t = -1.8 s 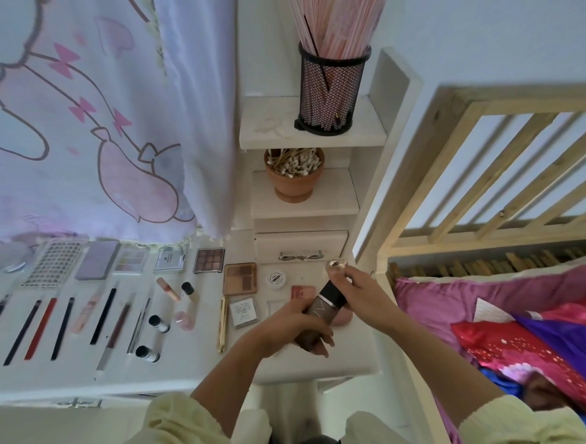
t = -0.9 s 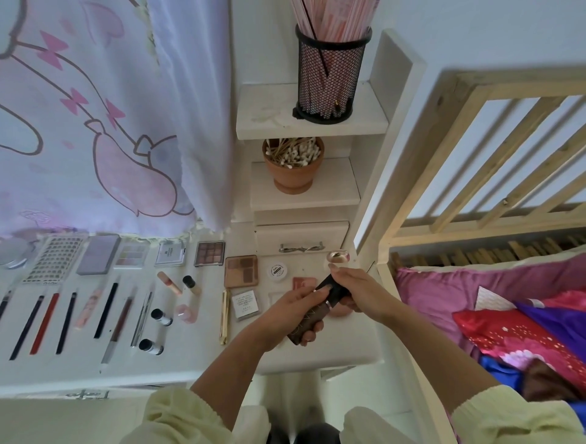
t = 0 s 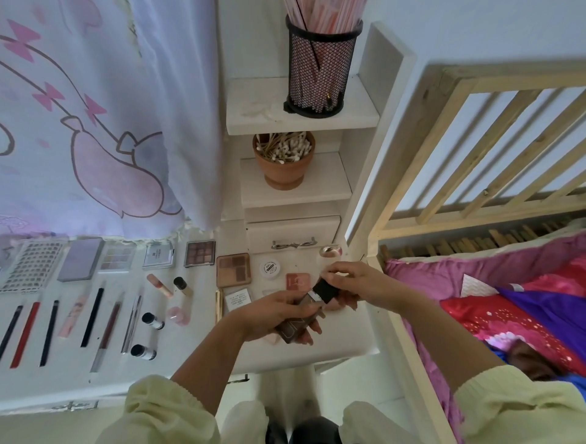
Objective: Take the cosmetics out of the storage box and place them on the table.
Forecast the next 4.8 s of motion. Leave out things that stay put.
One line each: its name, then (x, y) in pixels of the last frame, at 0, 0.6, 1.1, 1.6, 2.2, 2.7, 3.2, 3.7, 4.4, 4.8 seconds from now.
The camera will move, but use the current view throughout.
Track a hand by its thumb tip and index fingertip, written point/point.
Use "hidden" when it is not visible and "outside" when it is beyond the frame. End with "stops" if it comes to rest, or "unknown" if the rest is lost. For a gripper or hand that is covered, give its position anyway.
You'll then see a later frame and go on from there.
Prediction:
glass foundation bottle: (299, 319) (300, 285) (320, 315) (330, 323) stops
black square cap: (326, 289) (327, 254) (354, 315) (352, 320) stops
pink cushion compact: (333, 304) (333, 304) (333, 304) (333, 304) (333, 304) (332, 291) (337, 280) (340, 251) (338, 228) (338, 220)
left hand: (320, 306)/(322, 312) (311, 301)/(301, 290) (334, 333)/(321, 319) (341, 338)/(333, 319) (302, 321)/(313, 304) (322, 294)/(321, 299) (317, 275)/(326, 284) (336, 252)/(330, 254) (330, 244)/(320, 232) (325, 209)/(338, 221)
right hand: (322, 275)/(318, 282) (328, 247)/(327, 246) (349, 325)/(346, 313) (346, 322)/(346, 319) (361, 300)/(349, 285) (329, 292)/(342, 283) (333, 282)/(339, 266) (344, 247)/(341, 226) (350, 233)/(342, 213) (337, 231)/(338, 217)

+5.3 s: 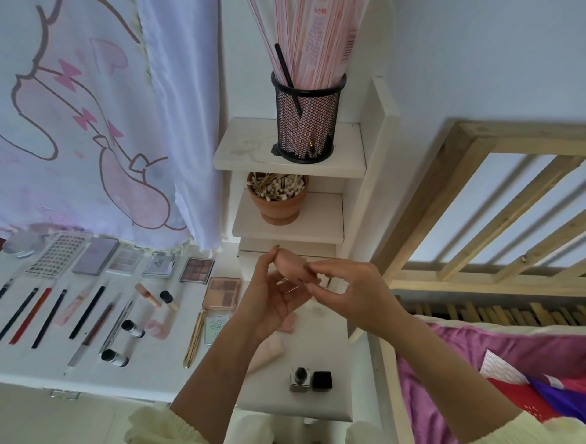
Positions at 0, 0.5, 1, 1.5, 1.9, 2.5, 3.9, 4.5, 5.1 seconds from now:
pink cushion compact: (295, 267) (303, 276) (307, 282) (311, 294) (315, 325) (318, 344) stops
white oval bottle: hidden hidden hidden hidden hidden hidden (315, 297) (311, 286) (315, 298)
rose-gold oval cap: hidden hidden hidden hidden hidden hidden (319, 293) (330, 276) (335, 289)
left hand: (280, 250)/(309, 271) (291, 257)/(313, 272) (296, 262)/(314, 277) (288, 281)/(304, 293) (297, 307)/(304, 319) (305, 331)/(304, 337) (306, 306)/(313, 288) (301, 280)/(306, 283) (304, 283)/(312, 296)
right hand: (310, 284)/(305, 263) (310, 298)/(303, 281) (318, 290)/(301, 268) (340, 275)/(333, 279) (342, 310)/(340, 321) (343, 331)/(342, 338) (316, 295)/(323, 292) (322, 275)/(320, 283) (328, 285)/(331, 299)

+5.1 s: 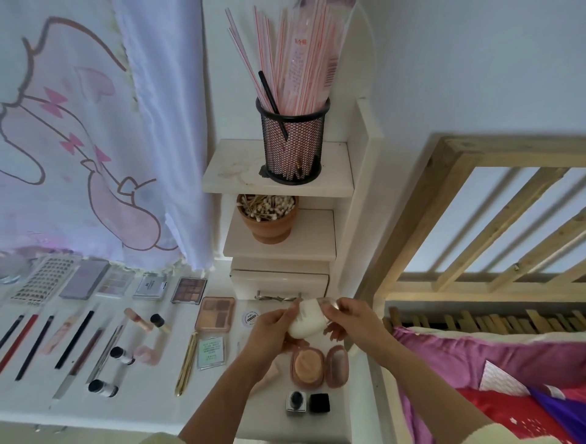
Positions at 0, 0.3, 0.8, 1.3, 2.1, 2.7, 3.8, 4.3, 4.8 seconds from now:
white oval bottle: (309, 319) (307, 318) (307, 315) (307, 305) (301, 310) (296, 314) (291, 311) (303, 314) (309, 316)
rose-gold oval cap: (329, 308) (329, 305) (330, 301) (329, 292) (322, 298) (318, 297) (334, 297) (332, 320) (329, 321)
left hand: (297, 303)/(306, 315) (296, 302)/(307, 319) (305, 296)/(308, 305) (300, 283)/(310, 299) (297, 291)/(304, 294) (295, 292)/(301, 308) (290, 300)/(296, 306) (310, 325)/(302, 317) (310, 323)/(307, 308)
right hand: (321, 304)/(326, 319) (319, 303)/(323, 316) (321, 295)/(320, 310) (320, 288)/(322, 297) (319, 288)/(317, 297) (314, 308)/(311, 292) (330, 308)/(330, 292) (331, 324)/(333, 322) (327, 322)/(330, 314)

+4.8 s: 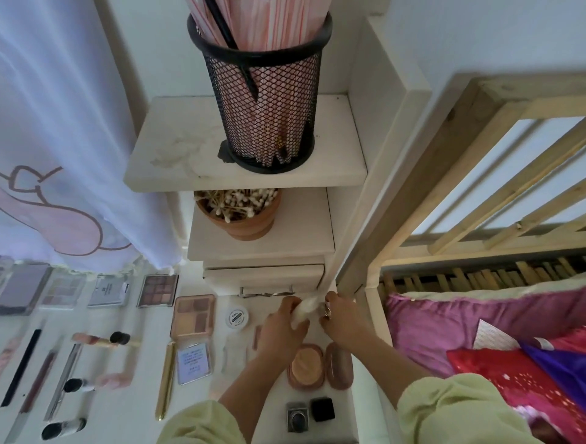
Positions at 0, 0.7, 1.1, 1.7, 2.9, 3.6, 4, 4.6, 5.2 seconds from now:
rose-gold oval cap: (325, 309) (324, 311) (321, 315) (322, 315) (320, 322) stops
pale pink cosmetic tube: hidden hidden hidden hidden (242, 389) (235, 393) (205, 378) (206, 356) (210, 356)
pale pink tube cap: hidden hidden hidden hidden hidden (243, 377) (221, 361) (211, 346) (220, 348)
left hand: (305, 319)/(300, 301) (305, 316)/(290, 306) (309, 331)/(300, 292) (311, 338)/(295, 299) (234, 411)/(222, 380) (235, 408)/(220, 407) (208, 405)/(202, 365) (195, 380)/(202, 357) (201, 373)/(203, 353)
right hand: (323, 313)/(327, 302) (322, 317)/(321, 294) (320, 320)/(317, 298) (322, 321)/(318, 296) (268, 384)/(257, 357) (247, 387)/(241, 366) (209, 375)/(227, 366) (195, 363)/(216, 347) (210, 365)/(216, 334)

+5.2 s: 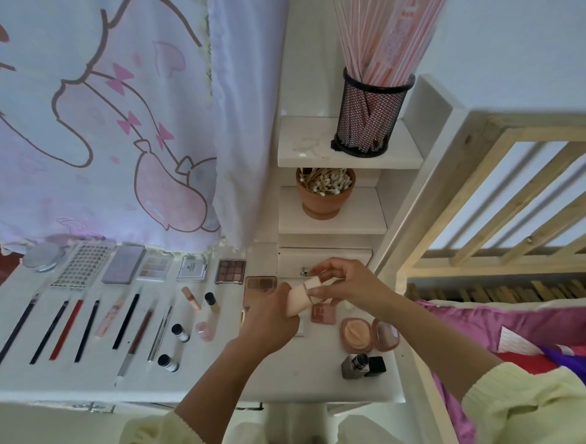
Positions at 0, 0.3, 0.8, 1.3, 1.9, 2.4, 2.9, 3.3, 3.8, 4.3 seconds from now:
pale pink cosmetic tube: (298, 298) (297, 299) (286, 307) (299, 356) (301, 357) (301, 362) (295, 366) stops
pale pink tube cap: (313, 284) (315, 284) (321, 287) (327, 326) (322, 351) (323, 356) (326, 360) stops
left hand: (291, 310)/(292, 297) (291, 310)/(291, 296) (292, 325)/(285, 312) (304, 370)/(289, 350) (296, 371)/(291, 347) (293, 374)/(296, 343) (292, 335)/(291, 317) (293, 328)/(287, 307) (292, 325)/(285, 303) (291, 322)/(289, 315)
right hand: (309, 292)/(309, 275) (310, 292)/(310, 280) (314, 291)/(316, 283) (322, 337)/(321, 322) (322, 363)/(319, 342) (323, 367)/(318, 347) (311, 329)/(308, 316) (302, 331)/(301, 308) (301, 332)/(301, 304) (298, 330)/(302, 313)

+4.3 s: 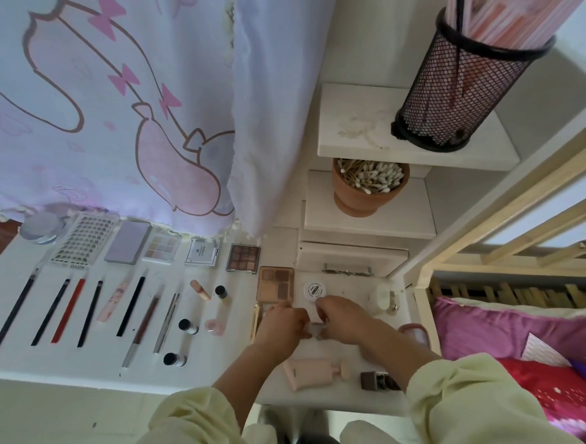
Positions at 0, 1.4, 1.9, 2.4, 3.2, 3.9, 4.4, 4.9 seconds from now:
small clear square case: (314, 329) (335, 299) (329, 298) (329, 299) (320, 304) (317, 338) stops
left hand: (309, 326)/(308, 317) (341, 311)/(333, 294) (319, 288)/(340, 297) (322, 287)/(337, 295) (319, 295)/(330, 299) (300, 338)/(303, 341) (301, 340)/(302, 346) (307, 314)/(314, 309)
right hand: (316, 335)/(322, 317) (351, 308)/(347, 295) (342, 308)/(331, 291) (337, 314)/(324, 299) (344, 293)/(339, 283) (340, 332)/(335, 326) (338, 338)/(334, 334) (346, 304)/(344, 303)

